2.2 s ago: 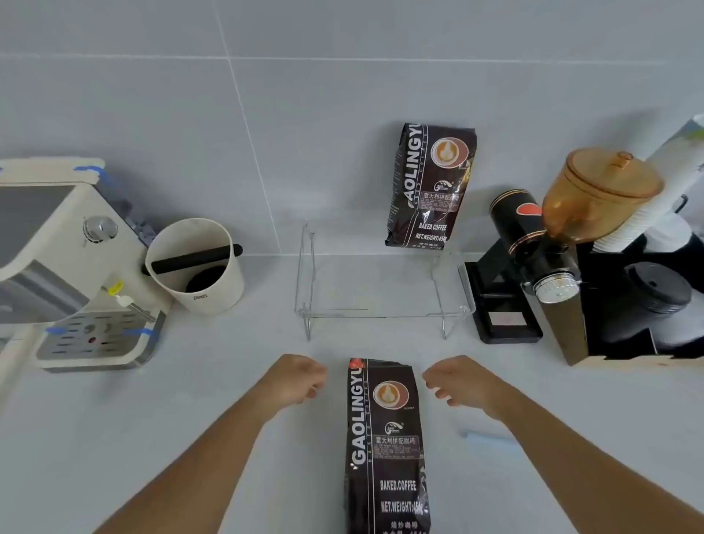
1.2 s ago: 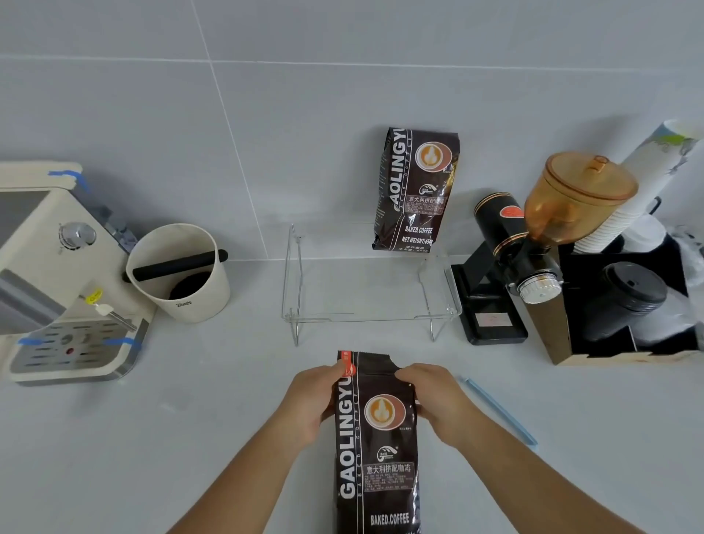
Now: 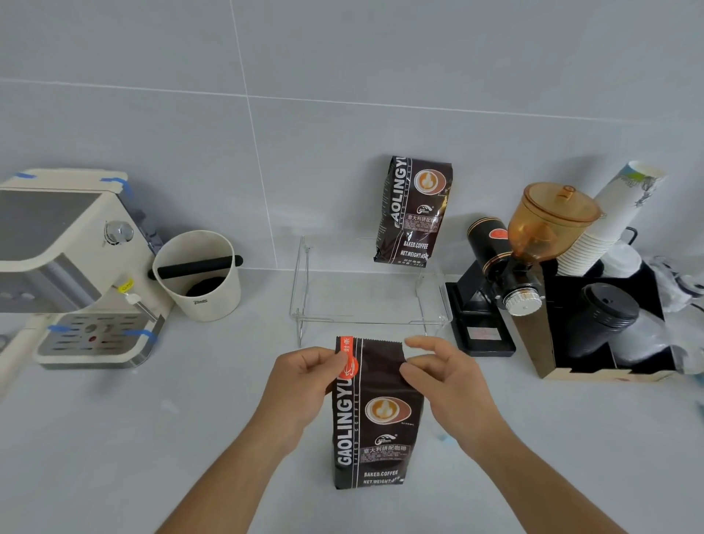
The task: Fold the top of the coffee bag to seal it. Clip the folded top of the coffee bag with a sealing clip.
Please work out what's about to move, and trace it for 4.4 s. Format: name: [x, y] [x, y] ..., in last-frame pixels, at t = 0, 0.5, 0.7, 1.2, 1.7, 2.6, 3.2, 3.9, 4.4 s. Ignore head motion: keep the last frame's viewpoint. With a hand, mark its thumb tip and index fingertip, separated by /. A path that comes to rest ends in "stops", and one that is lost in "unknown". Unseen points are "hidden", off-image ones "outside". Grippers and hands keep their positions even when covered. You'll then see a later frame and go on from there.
light blue sealing clip: [444, 437] [444, 437] [444, 437] [444, 437] [444, 437] [444, 437] [444, 437] [484, 428] [483, 430]
left hand: [346, 356]/[355, 368] [344, 360]/[352, 374] [351, 373]/[341, 347] [350, 369]/[355, 374] [357, 380]/[366, 360] [349, 386]/[360, 385] [340, 381]/[352, 377] [344, 373]/[356, 371] [339, 380]/[350, 376]
right hand: [402, 367]/[402, 350] [395, 363]/[387, 355] [393, 366]/[385, 358] [391, 370]/[386, 373] [389, 367]/[389, 366] [399, 390]/[395, 393] [409, 387]/[406, 385] [515, 440]/[511, 437] [519, 447]/[514, 456]

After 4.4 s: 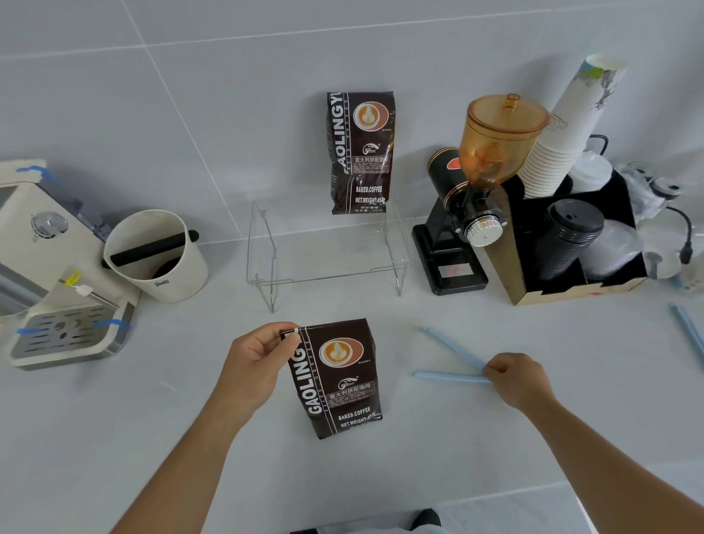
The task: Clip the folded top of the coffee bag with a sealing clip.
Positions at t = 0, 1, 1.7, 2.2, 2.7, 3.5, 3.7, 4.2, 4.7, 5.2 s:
light blue sealing clip: [456, 362] [339, 317] [318, 339] [323, 342] [324, 337] [322, 336] [325, 338] [322, 340] [325, 342] [318, 337]
left hand: [296, 337]/[304, 332] [282, 348]/[290, 336] [292, 348]/[293, 367] [292, 346]/[299, 356] [281, 344]/[285, 371] [290, 347]/[288, 344] [291, 351]/[287, 348] [288, 354]/[265, 359] [288, 352]/[267, 362] [292, 354]/[287, 358]
right hand: [491, 372]/[485, 381] [385, 310]/[381, 312] [362, 315]/[354, 320] [368, 343]/[359, 326] [367, 339]/[361, 325] [366, 339]/[361, 326] [363, 338]/[355, 328] [359, 337]/[355, 329] [364, 344]/[361, 332] [362, 360]/[350, 340]

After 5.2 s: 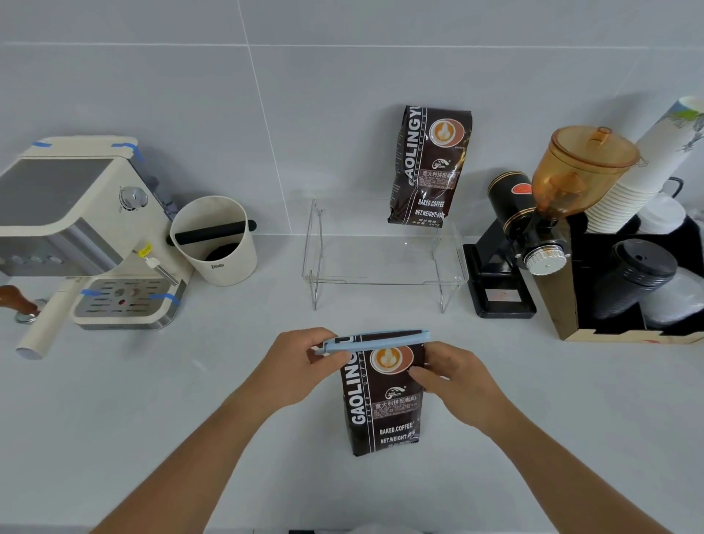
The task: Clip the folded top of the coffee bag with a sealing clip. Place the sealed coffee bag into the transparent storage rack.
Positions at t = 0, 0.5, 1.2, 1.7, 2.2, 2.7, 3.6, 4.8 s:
dark brown coffee bag: [383, 394] [379, 395] [383, 370] [377, 287] [355, 175] [345, 165] [345, 183] [350, 164]
light blue sealing clip: [374, 341] [371, 345] [375, 317] [375, 224] [353, 102] [340, 107] [341, 138] [346, 114]
left hand: [346, 354]/[341, 358] [357, 402]/[348, 372] [359, 376]/[354, 348] [346, 293]/[346, 262] [323, 184]/[324, 150] [320, 166]/[321, 140] [324, 207]/[319, 179] [331, 184]/[328, 165]
right hand: [411, 371]/[404, 350] [413, 378]/[402, 350] [416, 365]/[409, 332] [413, 286]/[406, 248] [394, 182]/[382, 141] [374, 165]/[363, 132] [366, 207]/[365, 169] [371, 189]/[369, 161]

